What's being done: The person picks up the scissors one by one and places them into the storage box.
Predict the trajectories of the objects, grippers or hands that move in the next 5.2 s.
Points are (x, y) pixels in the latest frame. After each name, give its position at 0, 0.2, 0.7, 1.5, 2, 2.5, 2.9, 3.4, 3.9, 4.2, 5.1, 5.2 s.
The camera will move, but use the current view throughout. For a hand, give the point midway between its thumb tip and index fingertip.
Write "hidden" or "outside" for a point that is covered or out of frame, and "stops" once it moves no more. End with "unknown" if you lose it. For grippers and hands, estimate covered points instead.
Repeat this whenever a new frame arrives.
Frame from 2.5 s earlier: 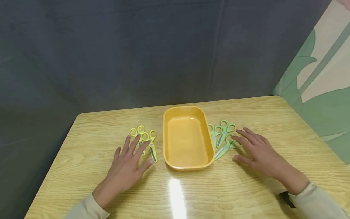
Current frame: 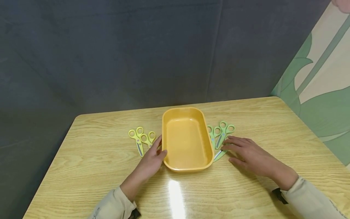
green scissors: (224, 151) (224, 151) (224, 151) (224, 151) (224, 151) (228, 151) (228, 154) (229, 156) (229, 153) (229, 151) (229, 142) (229, 141)
left hand: (168, 141) (169, 143) (171, 148) (168, 148) stops
right hand: (229, 154) (230, 155) (230, 154) (230, 152) (231, 151) (233, 153) (232, 156) (231, 159) (232, 154) (232, 152) (232, 144) (232, 143)

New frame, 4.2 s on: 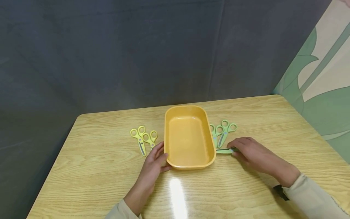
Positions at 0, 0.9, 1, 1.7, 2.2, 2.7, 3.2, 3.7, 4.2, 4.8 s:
green scissors: (231, 151) (232, 142) (231, 141) (229, 135) (226, 132) (216, 131) (208, 132) (201, 133) (197, 135) (192, 137)
right hand: (234, 151) (234, 143) (234, 142) (233, 137) (230, 133) (221, 133) (213, 135) (206, 135) (201, 136) (195, 139)

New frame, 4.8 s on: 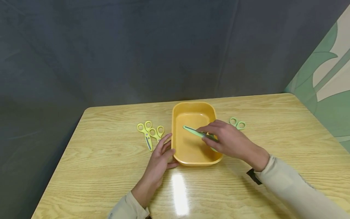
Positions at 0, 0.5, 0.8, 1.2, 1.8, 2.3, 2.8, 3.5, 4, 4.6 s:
green scissors: (200, 134) (196, 138) (195, 141) (194, 145) (195, 149) (195, 151) (195, 151) (198, 151) stops
right hand: (204, 136) (198, 140) (197, 142) (196, 146) (197, 149) (198, 154) (198, 155) (207, 137) (216, 134) (232, 136)

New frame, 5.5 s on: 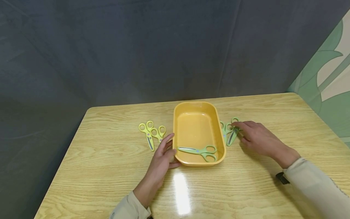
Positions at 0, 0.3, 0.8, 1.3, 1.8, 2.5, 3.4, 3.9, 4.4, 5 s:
green scissors: (235, 131) (236, 133) (239, 137) (243, 139) (244, 142) (245, 142) (245, 138) (245, 139) stops
right hand: (240, 130) (241, 133) (242, 138) (245, 142) (245, 144) (247, 144) (248, 140) stops

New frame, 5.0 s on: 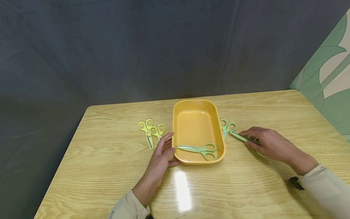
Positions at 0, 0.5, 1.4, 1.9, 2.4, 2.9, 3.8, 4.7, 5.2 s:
green scissors: (247, 140) (246, 138) (243, 134) (238, 131) (232, 128) (219, 126) (197, 132) (195, 138) (194, 141)
right hand: (247, 139) (246, 138) (243, 135) (238, 132) (234, 130) (221, 127) (198, 133) (195, 138) (195, 143)

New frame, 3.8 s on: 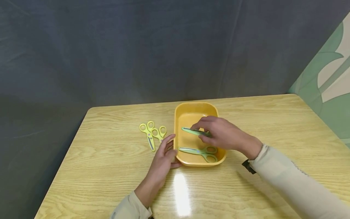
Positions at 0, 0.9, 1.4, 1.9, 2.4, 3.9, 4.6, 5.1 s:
green scissors: (199, 133) (196, 139) (196, 143) (195, 142) (195, 142) (197, 139) stops
right hand: (199, 134) (196, 140) (196, 145) (196, 145) (197, 144) (207, 125) (232, 128) (230, 136)

